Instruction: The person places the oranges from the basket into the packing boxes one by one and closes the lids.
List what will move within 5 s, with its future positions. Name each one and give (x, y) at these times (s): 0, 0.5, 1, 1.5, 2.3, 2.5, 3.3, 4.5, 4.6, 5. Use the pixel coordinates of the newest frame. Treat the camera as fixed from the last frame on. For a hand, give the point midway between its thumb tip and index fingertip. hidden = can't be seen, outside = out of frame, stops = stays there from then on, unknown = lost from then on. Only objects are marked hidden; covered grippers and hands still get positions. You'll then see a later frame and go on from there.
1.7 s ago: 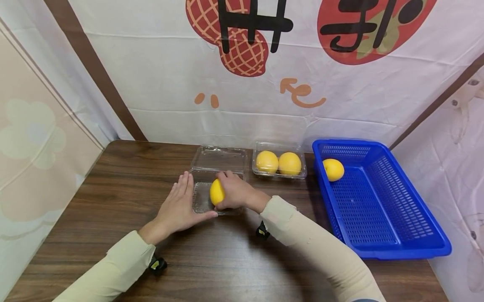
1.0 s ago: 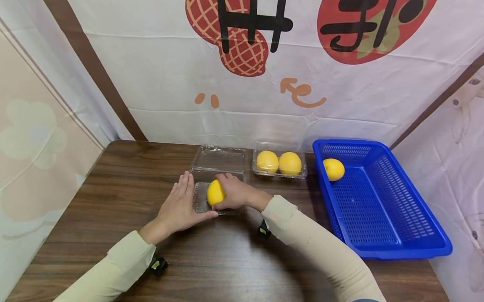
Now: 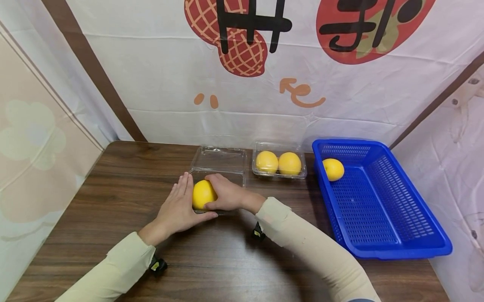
right hand: (195, 192) (193, 192) (192, 190) (192, 190) (191, 190) (191, 190) (198, 187) (210, 189) (211, 189) (212, 193)

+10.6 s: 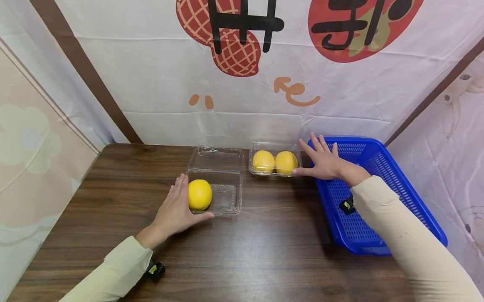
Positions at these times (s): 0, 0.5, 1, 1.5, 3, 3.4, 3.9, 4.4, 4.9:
right hand: (286, 155) (295, 153) (306, 147) (316, 147) (318, 155) (317, 159) (315, 163) (315, 168) (314, 169)

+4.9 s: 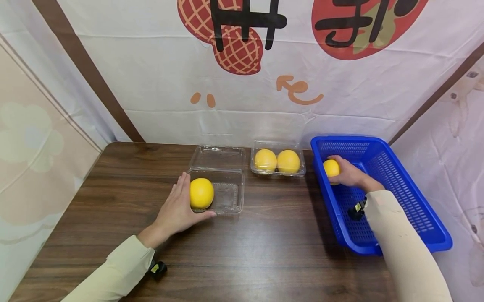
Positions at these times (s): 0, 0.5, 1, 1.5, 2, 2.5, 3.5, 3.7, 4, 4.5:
orange: (331, 170) (331, 171) (331, 173) (335, 174) (341, 169) (347, 167) (346, 165) stops
right hand: (317, 169) (316, 170) (316, 173) (320, 173) (324, 168) (330, 166) (329, 163) (329, 162) stops

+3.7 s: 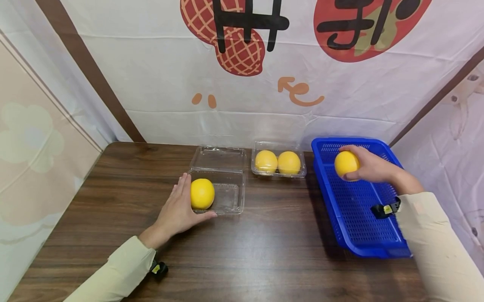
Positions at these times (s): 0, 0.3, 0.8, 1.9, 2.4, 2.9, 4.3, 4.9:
orange: (347, 165) (346, 165) (344, 165) (337, 165) (332, 166) (327, 167) (313, 171) (303, 172)
right hand: (329, 164) (328, 164) (326, 163) (320, 163) (315, 164) (310, 166) (294, 171) (286, 172)

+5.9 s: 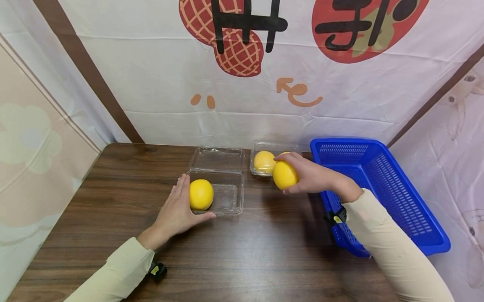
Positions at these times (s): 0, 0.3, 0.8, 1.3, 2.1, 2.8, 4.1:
orange: (285, 175) (280, 176) (268, 178) (261, 181) (248, 183) (238, 186) (223, 191)
right hand: (268, 176) (262, 177) (251, 180) (244, 183) (232, 183) (222, 187) (209, 190)

